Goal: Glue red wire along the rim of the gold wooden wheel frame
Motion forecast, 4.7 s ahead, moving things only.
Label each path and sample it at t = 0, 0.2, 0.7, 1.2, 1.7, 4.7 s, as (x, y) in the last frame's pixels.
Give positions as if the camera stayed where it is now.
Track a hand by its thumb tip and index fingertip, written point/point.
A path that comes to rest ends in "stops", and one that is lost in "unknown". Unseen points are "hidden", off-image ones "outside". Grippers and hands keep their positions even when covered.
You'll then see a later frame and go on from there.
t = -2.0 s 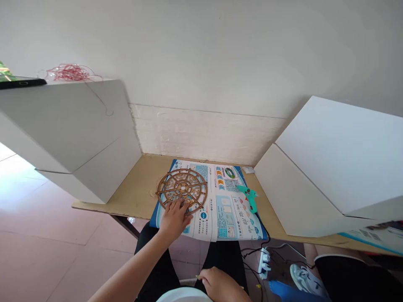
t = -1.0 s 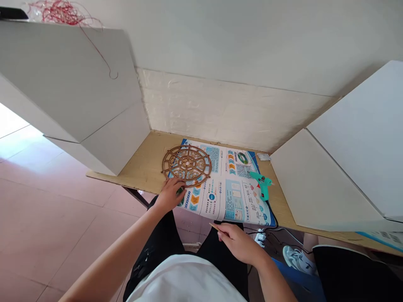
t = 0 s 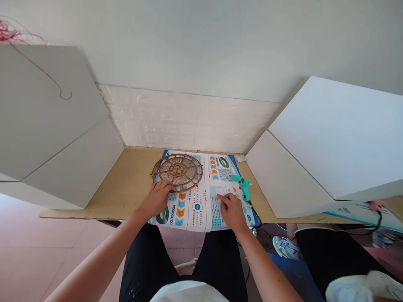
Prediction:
gold wooden wheel frame: (178, 170) (184, 170) (185, 165) stops
left hand: (175, 197)/(174, 188) (181, 194)/(181, 187) (179, 169)/(180, 164) (167, 159)/(170, 159) (157, 157)/(162, 160) (172, 180)/(177, 177)
right hand: (217, 202)/(219, 195) (217, 201)/(219, 196) (222, 198)/(219, 191) (218, 197)/(221, 192) (238, 190)/(244, 189) unknown

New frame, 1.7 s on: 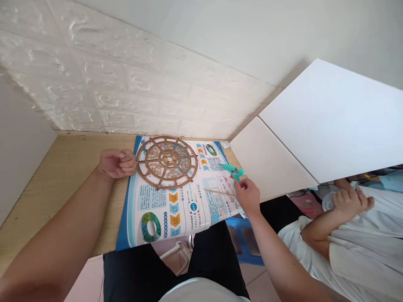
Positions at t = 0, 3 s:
left hand: (128, 150)/(137, 154) (156, 182)/(162, 175)

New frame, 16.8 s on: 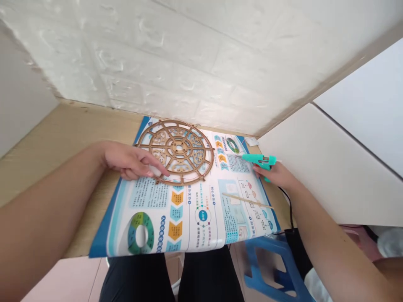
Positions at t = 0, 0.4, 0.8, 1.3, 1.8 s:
teal hot glue gun: (262, 163) (259, 164) (254, 166) (254, 166) hidden
thin wooden stick: (248, 200) (248, 200) (246, 200) (244, 199) (233, 160)
thin red wire: (187, 178) (179, 181) (175, 180) (179, 179) (180, 178)
left hand: (157, 175)/(165, 178) (159, 181)/(152, 168) (158, 180)/(151, 167) (162, 181)/(160, 176) (158, 180)/(160, 177)

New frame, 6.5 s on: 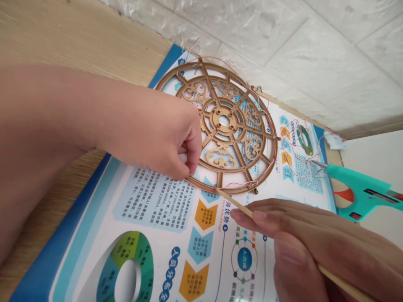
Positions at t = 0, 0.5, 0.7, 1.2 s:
thin wooden stick: (290, 246) (256, 242) (254, 238) (253, 236)
right hand: (269, 244)/(254, 220) (247, 260)/(221, 219) (236, 272)/(221, 222) (243, 260)/(218, 219)

